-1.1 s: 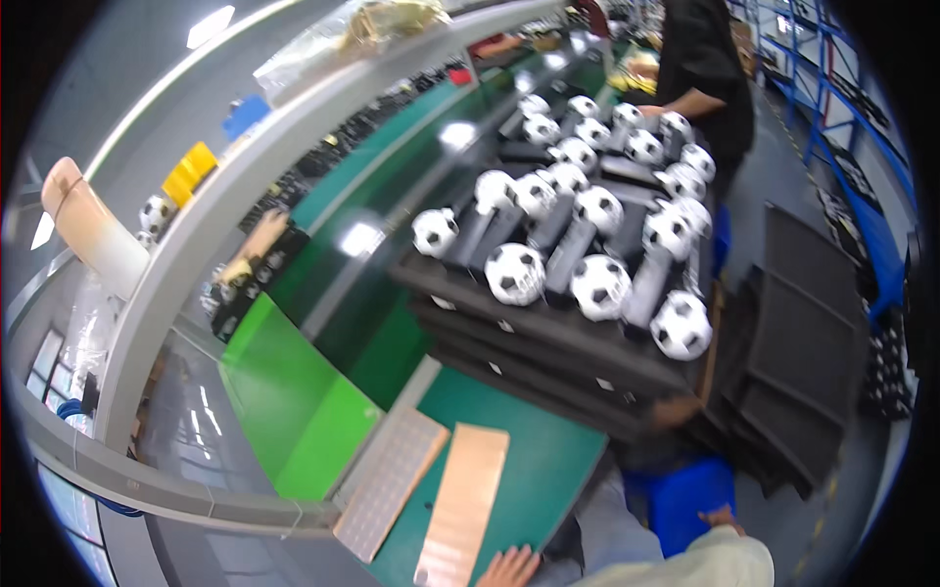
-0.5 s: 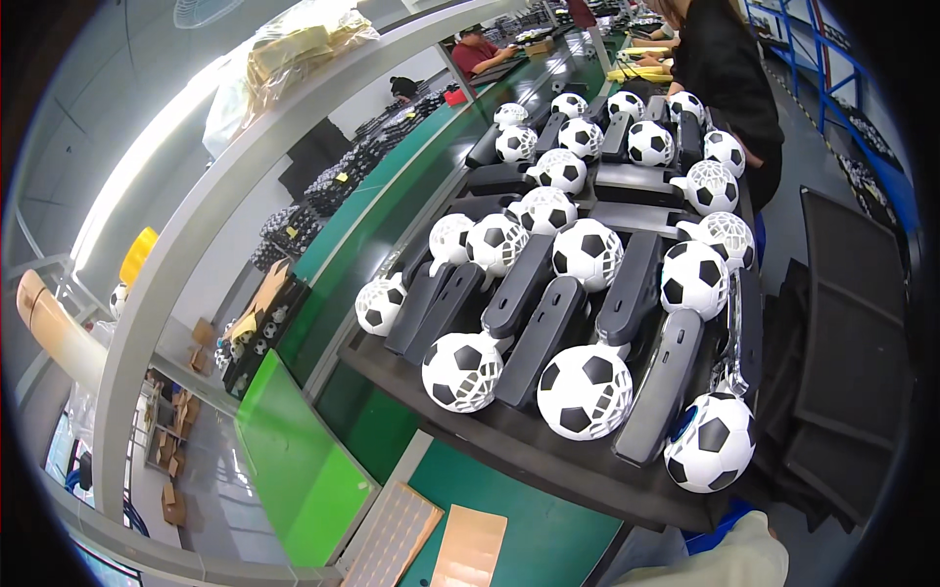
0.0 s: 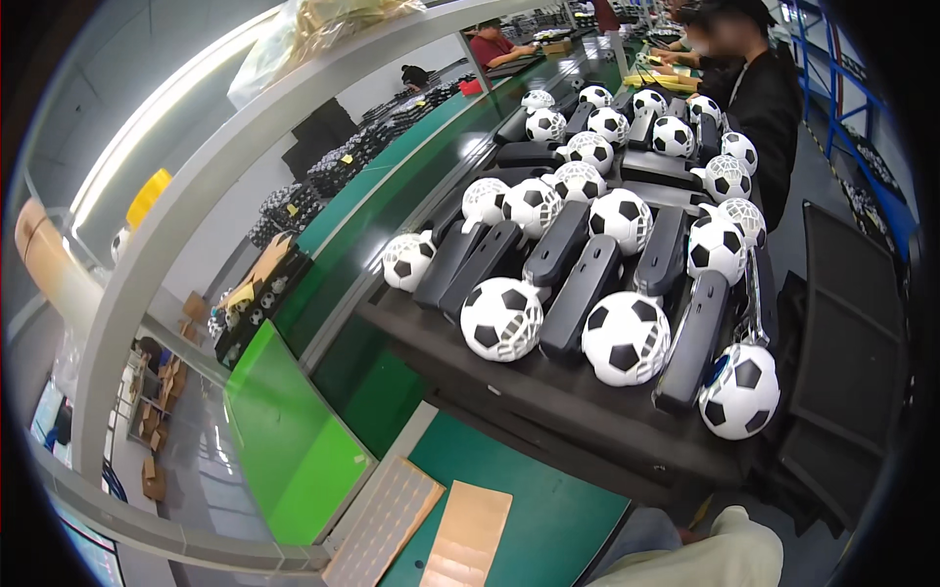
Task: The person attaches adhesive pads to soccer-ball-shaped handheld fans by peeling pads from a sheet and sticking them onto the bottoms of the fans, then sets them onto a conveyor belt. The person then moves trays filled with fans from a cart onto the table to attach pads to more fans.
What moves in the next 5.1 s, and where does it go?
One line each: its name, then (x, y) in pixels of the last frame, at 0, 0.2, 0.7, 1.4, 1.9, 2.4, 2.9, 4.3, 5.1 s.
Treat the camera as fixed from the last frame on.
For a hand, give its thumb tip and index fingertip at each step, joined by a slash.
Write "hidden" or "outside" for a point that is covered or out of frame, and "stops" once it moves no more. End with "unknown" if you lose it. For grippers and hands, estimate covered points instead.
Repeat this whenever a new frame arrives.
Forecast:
soccer-ball handheld fan with black handle: (743, 368) (743, 368) (743, 368) (787, 343) outside outside outside outside outside
nearly empty tan backing sheet: (466, 540) (466, 540) (466, 540) (466, 540) (466, 540) (493, 554) (507, 545) outside outside
blue plastic stool: (668, 549) (648, 558) (568, 584) hidden hidden hidden hidden hidden hidden
right hand: (651, 524)/(659, 521) (658, 529)/(666, 526) (686, 486)/(695, 483) (754, 357)/(783, 310) outside (512, 584)/(483, 567) outside outside outside

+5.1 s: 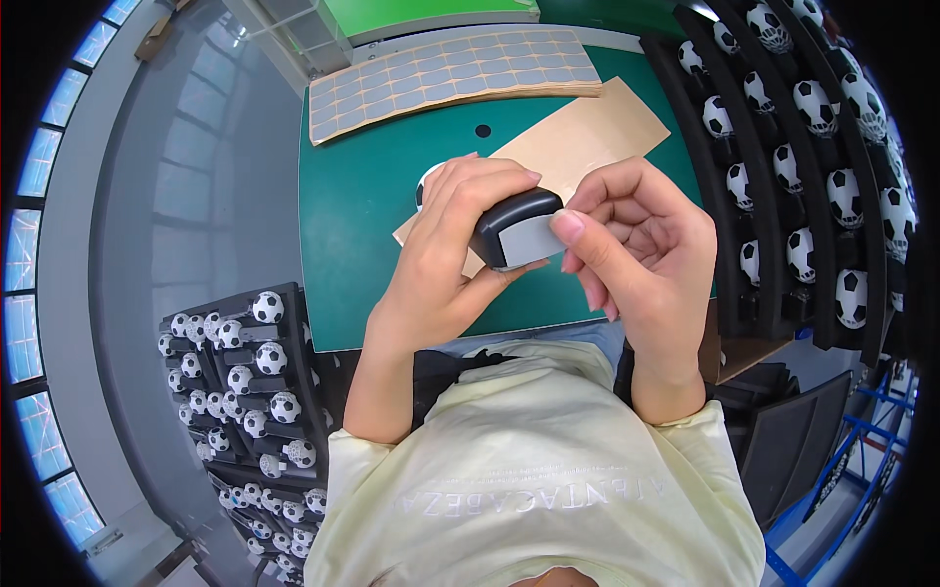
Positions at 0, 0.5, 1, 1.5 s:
gray adhesive pad: (530, 241) (557, 226) (588, 217) (585, 218)

